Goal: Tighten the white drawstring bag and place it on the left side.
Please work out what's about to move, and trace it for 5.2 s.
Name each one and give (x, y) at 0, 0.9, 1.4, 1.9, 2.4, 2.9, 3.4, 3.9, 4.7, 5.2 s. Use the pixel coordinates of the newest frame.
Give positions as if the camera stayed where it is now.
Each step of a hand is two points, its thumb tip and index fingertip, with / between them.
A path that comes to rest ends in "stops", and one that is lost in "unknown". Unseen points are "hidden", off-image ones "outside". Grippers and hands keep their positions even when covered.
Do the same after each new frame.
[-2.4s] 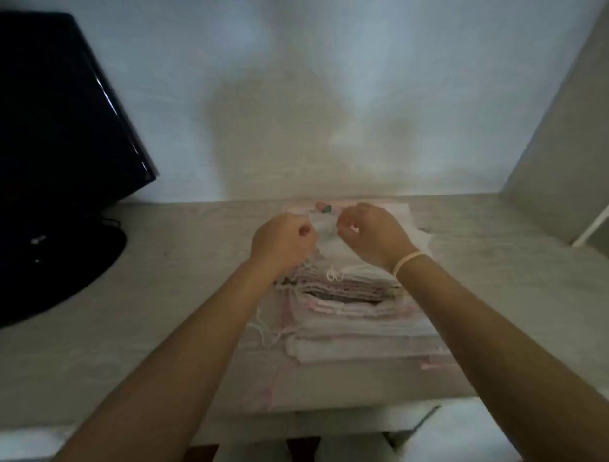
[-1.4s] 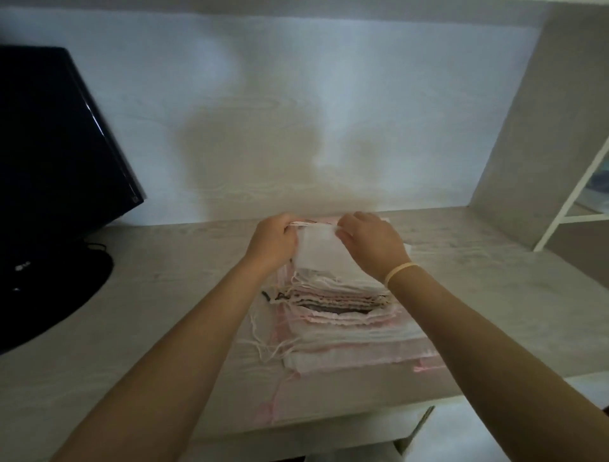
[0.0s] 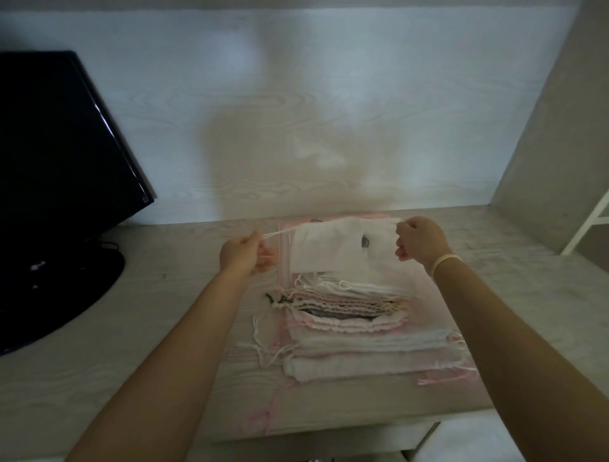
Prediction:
white drawstring bag with pink items: (329, 248) (328, 257) (326, 257) (310, 261) (320, 263) (333, 261) (329, 275) (328, 272) (325, 275) (327, 269)
left hand: (258, 232)/(265, 246) (240, 222)/(247, 236) (235, 224)/(246, 243) (282, 194)/(288, 214) (290, 193)/(323, 222) (309, 256)/(319, 260) (315, 262)/(322, 269) (321, 254)/(327, 272) (314, 253)/(321, 260) (320, 247)/(317, 246)
right hand: (403, 226)/(397, 234) (392, 203)/(398, 223) (376, 224)/(381, 237) (306, 248)/(311, 242) (311, 222)/(307, 241) (344, 196)/(346, 203) (330, 258)/(338, 267) (319, 223)/(323, 197) (315, 263)/(318, 252) (320, 253)/(326, 262)

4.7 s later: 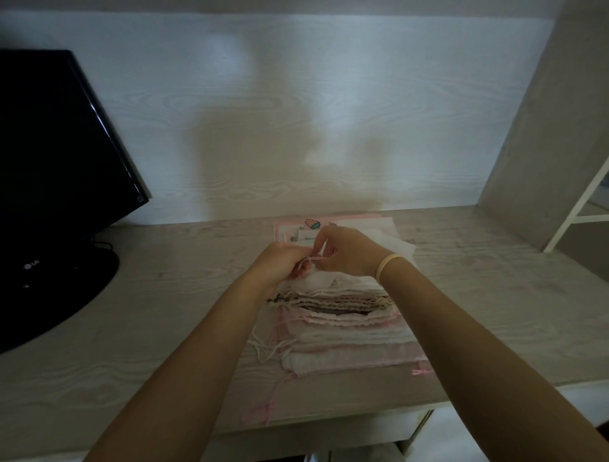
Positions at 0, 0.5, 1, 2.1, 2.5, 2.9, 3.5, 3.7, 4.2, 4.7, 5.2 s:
white drawstring bag with pink items: (322, 271) (324, 266) (324, 265) (314, 268) (314, 269) (315, 267) (317, 265) (319, 263) (306, 266) (310, 269) (313, 270)
left hand: (311, 250)/(318, 257) (317, 245)/(314, 244) (316, 261)/(315, 249) (303, 246)/(300, 244) (299, 243)/(295, 244) (297, 244)/(291, 245) (295, 244)/(291, 248) (292, 246)/(288, 250) (274, 260)/(260, 235) (303, 264)/(304, 265) (309, 264)/(300, 271)
right hand: (313, 260)/(315, 249) (317, 250)/(323, 258) (319, 240)/(326, 252) (307, 259)/(303, 247) (310, 257)/(309, 245) (321, 250)/(318, 242) (353, 211)/(343, 212) (347, 226)/(333, 232) (324, 270)/(334, 269) (324, 267)/(325, 266) (326, 266)/(326, 268)

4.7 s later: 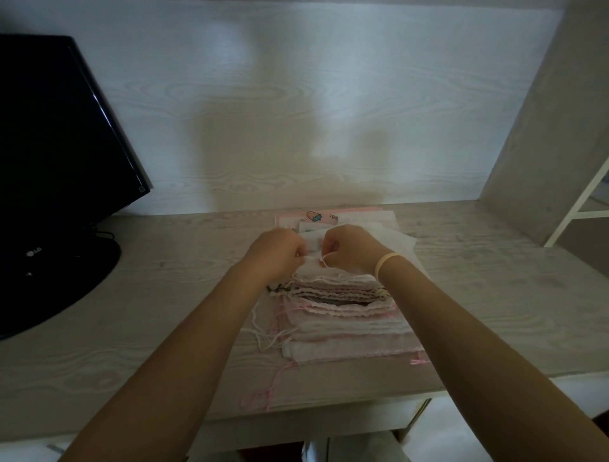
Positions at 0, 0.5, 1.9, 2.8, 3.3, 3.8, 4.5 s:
left hand: (304, 255)/(305, 256) (310, 255)/(301, 261) (320, 239)/(319, 241) (304, 246)/(306, 259) (306, 250)/(308, 258) (304, 247)/(311, 246) (310, 245)/(308, 245)
right hand: (324, 258)/(326, 257) (327, 257)/(326, 259) (318, 255)/(329, 264) (311, 247)/(309, 242) (317, 248)/(315, 250) (321, 248)/(324, 246) (314, 253)/(318, 247)

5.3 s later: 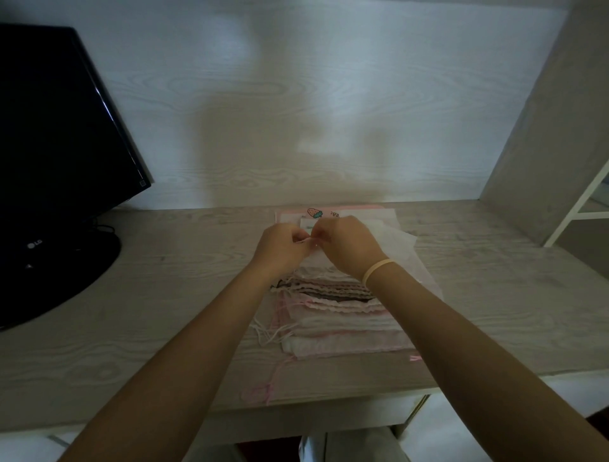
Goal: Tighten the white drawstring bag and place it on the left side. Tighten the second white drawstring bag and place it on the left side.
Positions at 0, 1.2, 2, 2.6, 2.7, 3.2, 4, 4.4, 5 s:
white drawstring bag with pink items: (316, 259) (317, 257) (318, 258) (315, 255) (316, 253) (307, 233) (195, 226) stops
white drawstring bag with dark ring: hidden (325, 249) (325, 249) (325, 249) (325, 249) (325, 249) (325, 249) (325, 249) (340, 237)
left hand: (317, 238)/(312, 247) (318, 244)/(315, 239) (310, 240)/(306, 249) (296, 268)/(286, 275) (304, 258)/(300, 250) (292, 232)/(294, 222) (291, 234)/(293, 241) (341, 275)/(349, 265) (308, 230)/(314, 231)
right hand: (319, 230)/(313, 232) (316, 247)/(319, 247) (319, 245)/(314, 244) (324, 237)/(317, 240) (324, 231)/(319, 236) (315, 238)/(309, 225) (319, 229)/(315, 235) (343, 286)/(349, 273) (357, 241)/(366, 241)

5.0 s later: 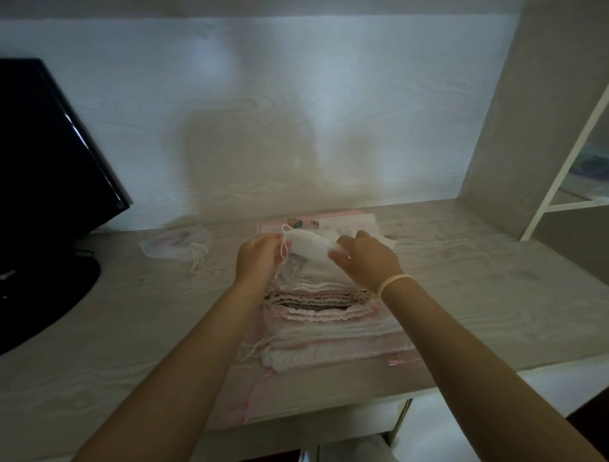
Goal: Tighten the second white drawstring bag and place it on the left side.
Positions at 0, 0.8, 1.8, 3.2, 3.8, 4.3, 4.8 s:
white drawstring bag with dark ring: (312, 247) (273, 246) (272, 243) (278, 251) (279, 246) (277, 245) (282, 253)
left hand: (282, 241)/(288, 242) (251, 263)/(246, 255) (248, 253)/(245, 275) (276, 217)/(280, 218) (291, 274)/(285, 283) (292, 269)/(289, 276) (281, 239)/(287, 241)
right hand: (330, 249)/(341, 248) (309, 259)/(312, 268) (336, 218)/(337, 230) (305, 205)/(306, 205) (294, 260)/(317, 276) (288, 273)/(312, 273) (287, 249)/(305, 262)

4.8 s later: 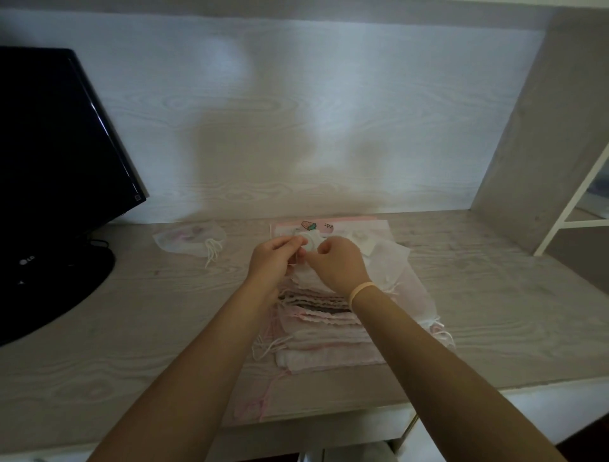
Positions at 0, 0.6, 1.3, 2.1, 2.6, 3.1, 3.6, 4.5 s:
left hand: (301, 240)/(307, 242) (330, 266)/(331, 275) (307, 247)/(310, 251) (298, 260)/(302, 256) (299, 263)/(296, 259) (297, 265)/(294, 265) (303, 254)/(304, 260) (283, 265)/(280, 271)
right hand: (307, 250)/(326, 264) (312, 226)/(313, 242) (312, 259)/(312, 268) (306, 257)/(300, 257) (308, 273)/(298, 272) (328, 241)/(321, 246) (332, 232)/(341, 242) (327, 248)/(333, 254)

